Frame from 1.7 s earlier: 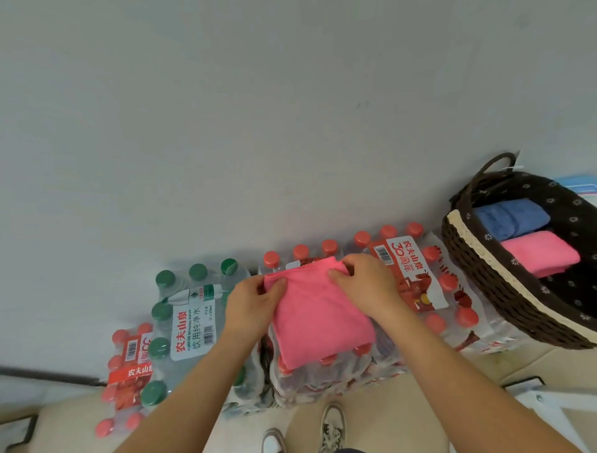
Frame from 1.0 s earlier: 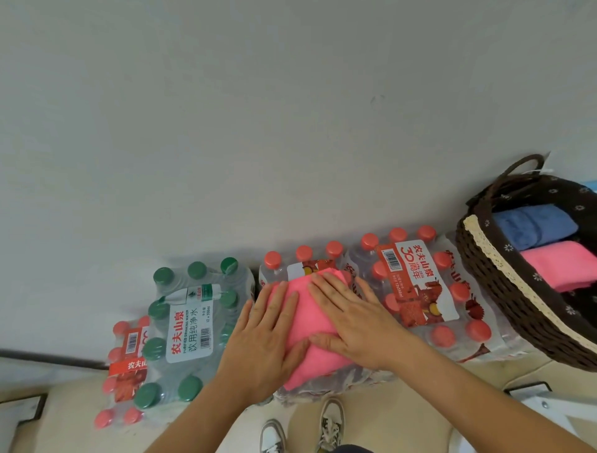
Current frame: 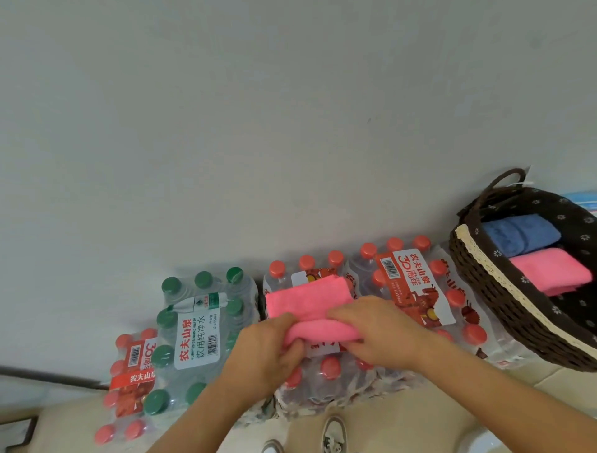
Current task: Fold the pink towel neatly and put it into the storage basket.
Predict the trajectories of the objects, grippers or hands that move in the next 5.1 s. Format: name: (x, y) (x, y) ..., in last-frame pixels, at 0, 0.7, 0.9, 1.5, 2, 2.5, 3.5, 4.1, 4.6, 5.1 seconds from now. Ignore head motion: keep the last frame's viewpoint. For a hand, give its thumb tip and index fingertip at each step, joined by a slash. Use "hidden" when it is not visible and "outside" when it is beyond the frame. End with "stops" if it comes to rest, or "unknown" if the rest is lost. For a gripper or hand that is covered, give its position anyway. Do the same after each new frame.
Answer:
pink towel: (313, 313) (312, 298) (311, 301) (309, 284) (329, 285) (480, 275) (582, 306) (582, 312) (577, 315) (594, 314)
left hand: (299, 339)/(296, 338) (290, 292)/(279, 276) (290, 302)/(295, 293) (288, 293)/(282, 288) (343, 270)/(347, 235) (450, 245)/(475, 209) (559, 299)/(566, 302) (555, 305)/(546, 279) (555, 315)/(546, 272) (561, 295)/(570, 281)
right hand: (340, 340)/(326, 325) (327, 284)/(335, 267) (330, 297)/(322, 293) (321, 296)/(310, 269) (342, 300)/(363, 226) (481, 290)/(481, 259) outside/(572, 281) (592, 302)/(570, 270) (583, 313)/(552, 269) outside/(571, 272)

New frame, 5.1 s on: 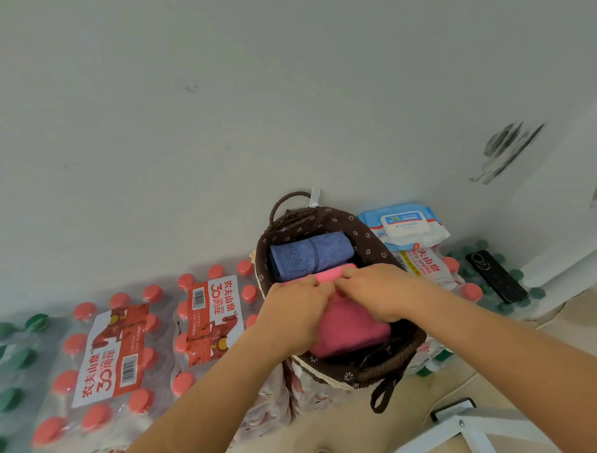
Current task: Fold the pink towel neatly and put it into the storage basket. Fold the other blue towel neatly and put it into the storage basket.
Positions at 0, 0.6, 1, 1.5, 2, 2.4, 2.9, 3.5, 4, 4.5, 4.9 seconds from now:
left hand: (312, 314)/(327, 297) (307, 330)/(325, 337) outside outside outside outside outside outside outside outside outside
right hand: (372, 298)/(346, 286) (444, 333)/(422, 318) outside outside outside outside outside (83, 412)/(109, 409) (141, 288)/(146, 290) outside/(6, 335) outside

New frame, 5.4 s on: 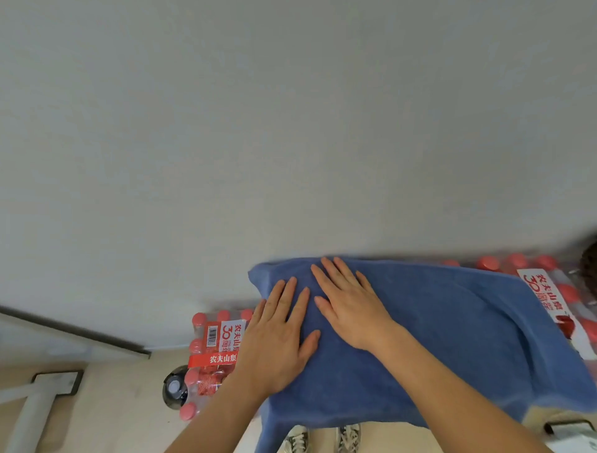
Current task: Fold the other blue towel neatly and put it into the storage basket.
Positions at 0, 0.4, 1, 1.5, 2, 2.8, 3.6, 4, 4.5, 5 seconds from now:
blue towel: (410, 338) (410, 338) (426, 342) (480, 349) (480, 346) (481, 335) (425, 330) stops
left hand: (314, 330)/(301, 292) (344, 337)/(343, 304) (502, 309)/(490, 323) (522, 284)/(516, 282) (522, 309)/(526, 297) (542, 243)/(544, 243) (584, 324)/(573, 288) (563, 351)/(548, 319) (356, 329)/(363, 303) (263, 382)/(258, 360)
right hand: (317, 294)/(316, 261) (420, 338)/(445, 299) (554, 375)/(585, 362) (590, 374)/outside (596, 385)/outside outside (570, 359)/(577, 335) (592, 360)/(589, 331) (468, 324)/(480, 283) (296, 388)/(294, 348)

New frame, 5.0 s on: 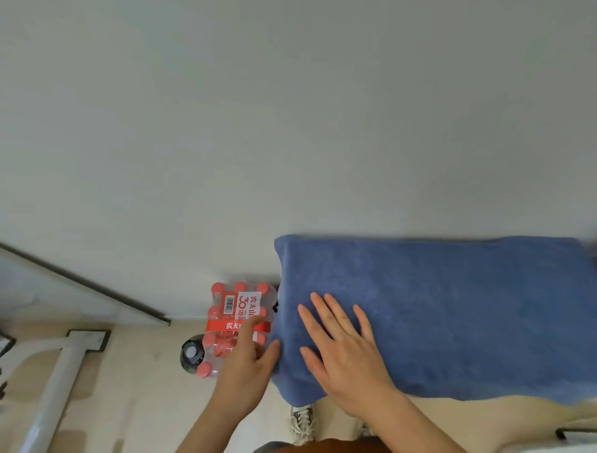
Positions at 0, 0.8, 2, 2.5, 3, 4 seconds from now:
blue towel: (438, 318) (437, 314) (475, 343) (468, 331) (479, 330) (551, 351)
left hand: (276, 342)/(272, 323) (283, 254)/(287, 245) (497, 238)/(516, 234) (523, 265)/(528, 268) (539, 277)/(559, 282) outside
right hand: (307, 351)/(307, 316) (308, 337)/(291, 331) (587, 414)/(575, 411) outside (552, 238)/(557, 247) outside

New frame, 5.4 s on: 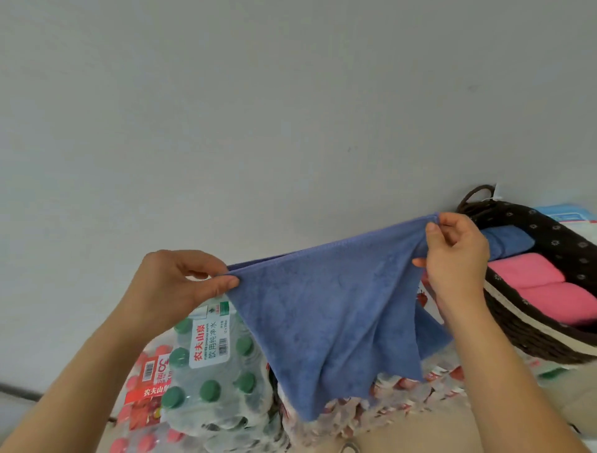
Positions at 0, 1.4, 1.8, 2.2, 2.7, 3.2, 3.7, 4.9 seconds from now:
blue towel: (340, 308) (308, 352) (265, 354) (276, 333) (285, 337) (287, 334) (286, 333) (278, 331)
left hand: (236, 280)/(231, 278) (228, 447)/(247, 429) (188, 441)/(191, 386) (209, 359)/(224, 352) (317, 268)/(318, 270) (323, 265)/(324, 267) (323, 265)/(323, 264) (319, 302)/(310, 274)
right hand: (434, 221)/(432, 216) (248, 269)/(244, 276) (209, 285)/(203, 284) (320, 261)/(311, 258) (347, 267)/(341, 261) (341, 264)/(333, 264) (340, 264)/(337, 258) (322, 304)/(323, 282)

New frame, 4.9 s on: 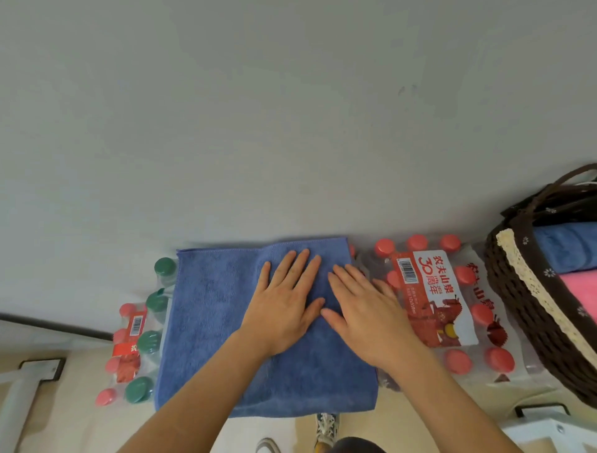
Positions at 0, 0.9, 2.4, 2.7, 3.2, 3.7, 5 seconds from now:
blue towel: (266, 329) (266, 335) (265, 362) (264, 332) (271, 296) (271, 293) (364, 295)
left hand: (322, 297)/(315, 258) (172, 431)/(157, 434) outside (148, 347)/(156, 346) (176, 263)/(183, 268) (180, 262)/(178, 255) (275, 349)/(294, 334)
right hand: (325, 305)/(330, 270) (351, 407)/(366, 408) (390, 449)/(384, 449) (378, 325)/(373, 322) (351, 241)/(347, 242) (347, 242)/(347, 241) (484, 317)/(473, 312)

